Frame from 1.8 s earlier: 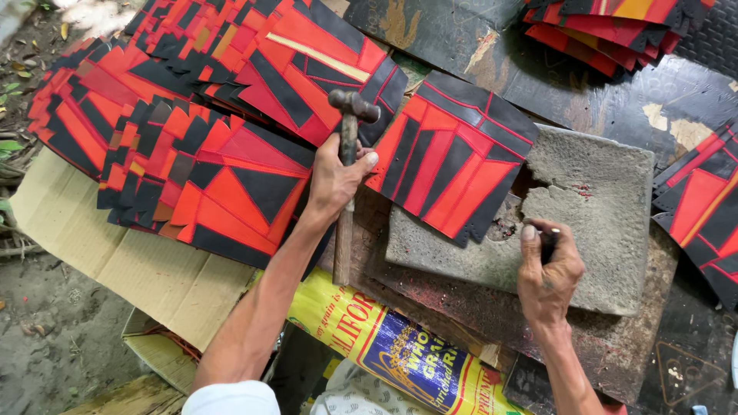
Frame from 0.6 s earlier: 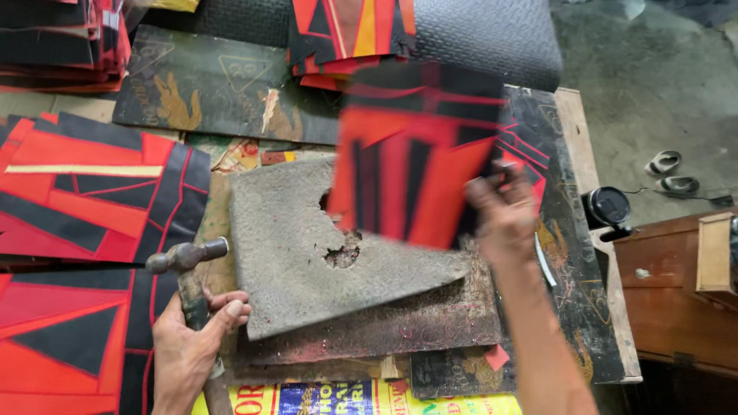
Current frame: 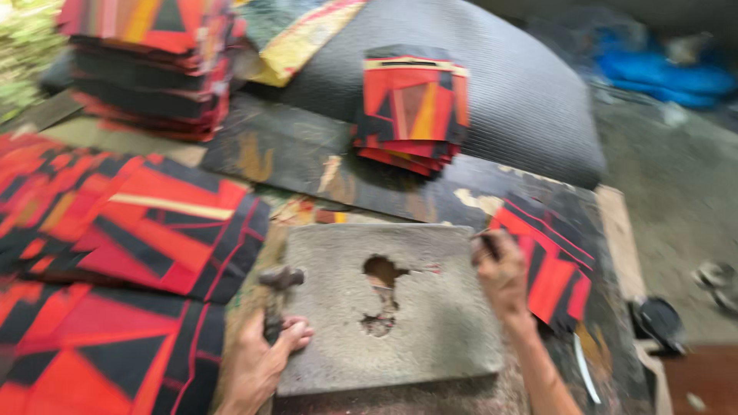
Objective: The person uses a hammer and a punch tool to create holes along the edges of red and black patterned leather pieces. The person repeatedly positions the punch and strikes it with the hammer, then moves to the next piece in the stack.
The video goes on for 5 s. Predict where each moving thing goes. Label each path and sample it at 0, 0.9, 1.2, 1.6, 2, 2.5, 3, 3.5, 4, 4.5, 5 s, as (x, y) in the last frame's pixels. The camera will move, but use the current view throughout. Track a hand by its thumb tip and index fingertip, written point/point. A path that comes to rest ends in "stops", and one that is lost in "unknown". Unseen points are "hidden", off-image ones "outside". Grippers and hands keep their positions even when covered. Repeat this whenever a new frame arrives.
ball-peen hammer with wooden handle: (274, 314) (272, 327) (165, 373) (231, 311) (285, 272) (305, 267) (228, 238) (247, 227) (240, 230) (227, 224) (235, 305)
thin black metal punch: (489, 246) (288, 154) (333, 97) (424, 241) (440, 324) (436, 331) (455, 341) (404, 330) (387, 314) (351, 316) (344, 320)
red and black leather piece with cream stripe: (171, 225) (173, 189) (321, 225) (373, 303) (375, 300) (374, 301) (310, 282) (322, 272) (319, 267) (311, 264) (296, 278)
left hand: (299, 324)/(292, 314) (300, 320)/(289, 319) (209, 350)/(200, 357) (262, 306)/(249, 302) (310, 289)/(292, 275) (320, 294)/(300, 269) (248, 259)/(236, 240) (267, 246)/(252, 230) (264, 241)/(245, 229) (258, 228)/(226, 221) (244, 324)/(227, 330)
right hand: (477, 241)/(475, 238) (254, 175)/(270, 154) (310, 150)/(301, 131) (441, 215)/(420, 229) (427, 326)/(430, 322) (417, 326)/(425, 324) (441, 340)/(448, 337) (383, 341)/(392, 328) (379, 317)/(378, 312) (340, 323)/(344, 321) (333, 324)/(336, 318)

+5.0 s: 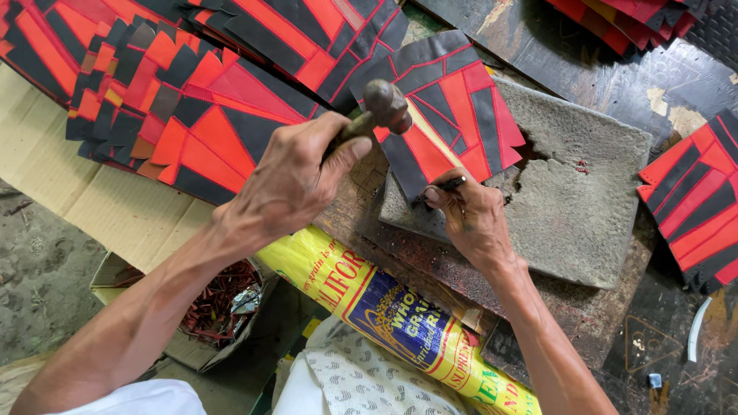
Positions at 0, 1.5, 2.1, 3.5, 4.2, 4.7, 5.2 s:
ball-peen hammer with wooden handle: (360, 124) (402, 168) (430, 162) (434, 157) (410, 161) (409, 164) (442, 165)
thin black metal punch: (442, 189) (443, 182) (440, 187) (439, 182) (449, 176) (446, 179) (441, 181)
left hand: (365, 145)/(345, 148) (396, 194)/(369, 181) (424, 188)/(397, 175) (426, 181)/(396, 169) (400, 188)/(375, 176) (404, 187)/(377, 174) (443, 179)/(428, 159)
right hand: (431, 189)/(434, 185) (436, 183)/(431, 168) (434, 186)/(431, 180) (434, 182)/(431, 178) (441, 174)/(438, 163) (442, 174)/(436, 166) (426, 181)/(431, 173)

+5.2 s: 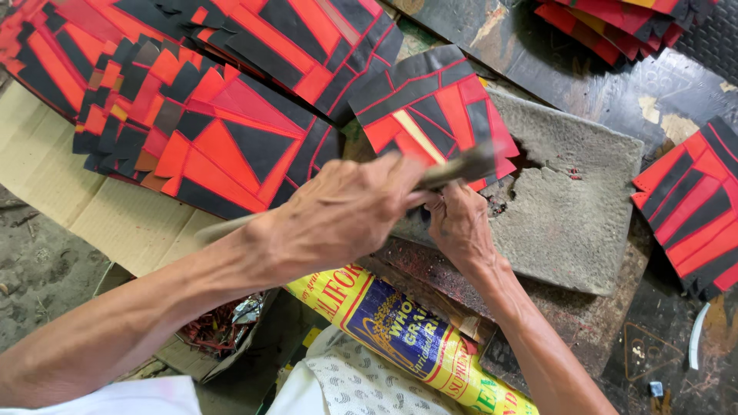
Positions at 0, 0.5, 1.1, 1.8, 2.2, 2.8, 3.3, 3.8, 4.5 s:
ball-peen hammer with wooden handle: (436, 175) (375, 177) (370, 177) (361, 164) (374, 174) (416, 186) (393, 180) (422, 163) (401, 178)
left hand: (437, 189)/(422, 169) (365, 200)/(348, 191) (368, 196)/(347, 191) (358, 188)/(338, 184) (368, 200)/(354, 188) (415, 204)/(393, 189) (388, 205)/(361, 198) (412, 193)/(387, 176) (393, 203)/(370, 194)
right hand: (424, 189)/(429, 182) (450, 176)/(441, 183) (428, 197)/(427, 195) (424, 198)/(426, 197) (417, 201)/(423, 195) (418, 196)/(412, 187) (432, 187)/(422, 176) (419, 196)/(418, 188) (428, 183)/(424, 169)

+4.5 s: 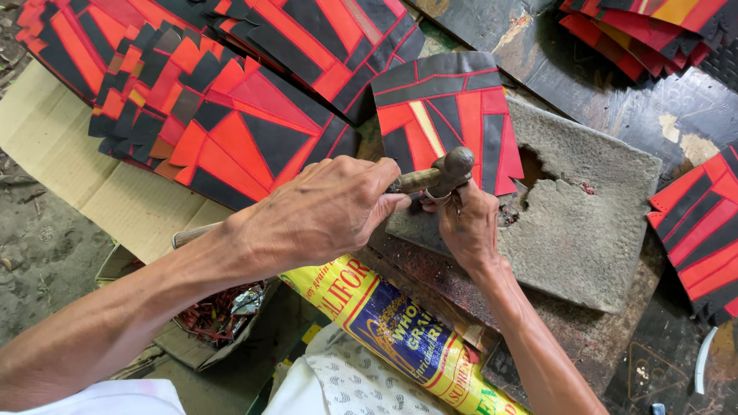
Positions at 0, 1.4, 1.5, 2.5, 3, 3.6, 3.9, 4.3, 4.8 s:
ball-peen hammer with wooden handle: (415, 181) (404, 174) (405, 173) (376, 151) (379, 86) (414, 53) (409, 39) (386, 100) (488, 142)
thin black metal punch: (441, 196) (450, 186) (451, 186) (462, 183) (512, 236) (459, 204) (451, 201) stops
red and black leather piece with cream stripe: (445, 126) (445, 126) (445, 126) (445, 126) (432, 141) (437, 127) (440, 130) (446, 124) (446, 124)
left hand: (405, 205)/(382, 195) (396, 200)/(369, 191) (393, 201)/(365, 194) (377, 180)/(358, 174) (372, 116)/(368, 95) (397, 76)/(408, 46) (408, 71)/(393, 45) (389, 128)/(359, 117) (453, 192)/(447, 159)
right hand: (438, 188)/(436, 172) (441, 183)/(438, 176) (440, 186)/(440, 179) (452, 174)/(445, 180) (491, 237)/(484, 234) (450, 202)/(447, 203) (438, 204)/(441, 201) (435, 202)/(439, 199) (434, 209)/(436, 203)

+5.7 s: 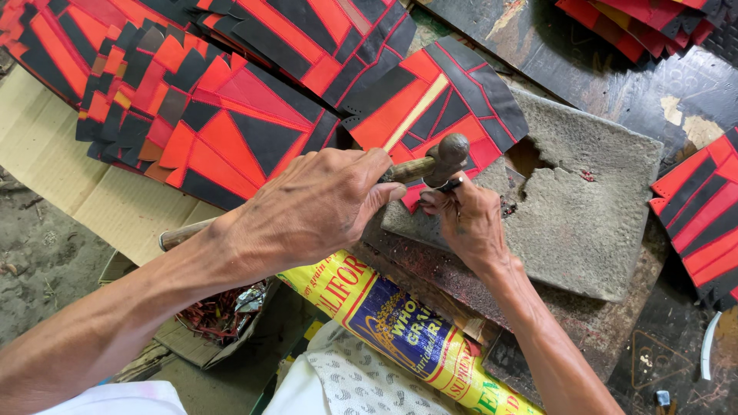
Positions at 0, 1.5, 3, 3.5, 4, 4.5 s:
ball-peen hammer with wooden handle: (408, 171) (415, 171) (432, 161) (408, 162) (374, 115) (379, 103)
red and black leather piece with cream stripe: (438, 115) (438, 115) (438, 115) (438, 115) (451, 126) (451, 128)
left hand: (399, 196)/(373, 184) (406, 195)/(381, 181) (413, 188)/(400, 167) (394, 189)/(369, 182) (392, 148)/(369, 129) (395, 123)/(367, 117)

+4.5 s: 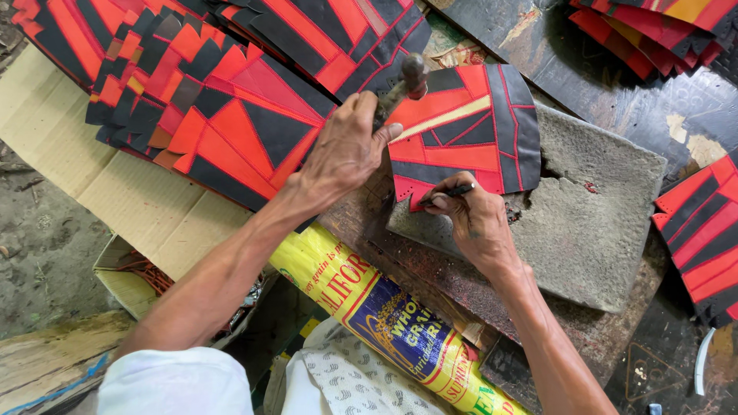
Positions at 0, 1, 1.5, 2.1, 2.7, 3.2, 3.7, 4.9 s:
ball-peen hammer with wooden handle: (390, 104) (397, 151) (484, 161) (415, 177) (481, 157) (415, 176) (451, 151) (421, 161)
left hand: (404, 125)/(377, 117) (402, 181)/(375, 167) (470, 191)/(448, 169) (402, 205)/(371, 193) (474, 182)/(450, 165) (404, 200)/(375, 188) (433, 184)/(410, 164) (408, 187)/(386, 173)
right hand: (441, 193)/(437, 190) (431, 199)/(432, 195) (433, 203)/(424, 197) (438, 187)/(436, 185) (433, 196)/(429, 190) (445, 187)/(436, 172) (430, 191)/(429, 189) (426, 184)/(434, 182)

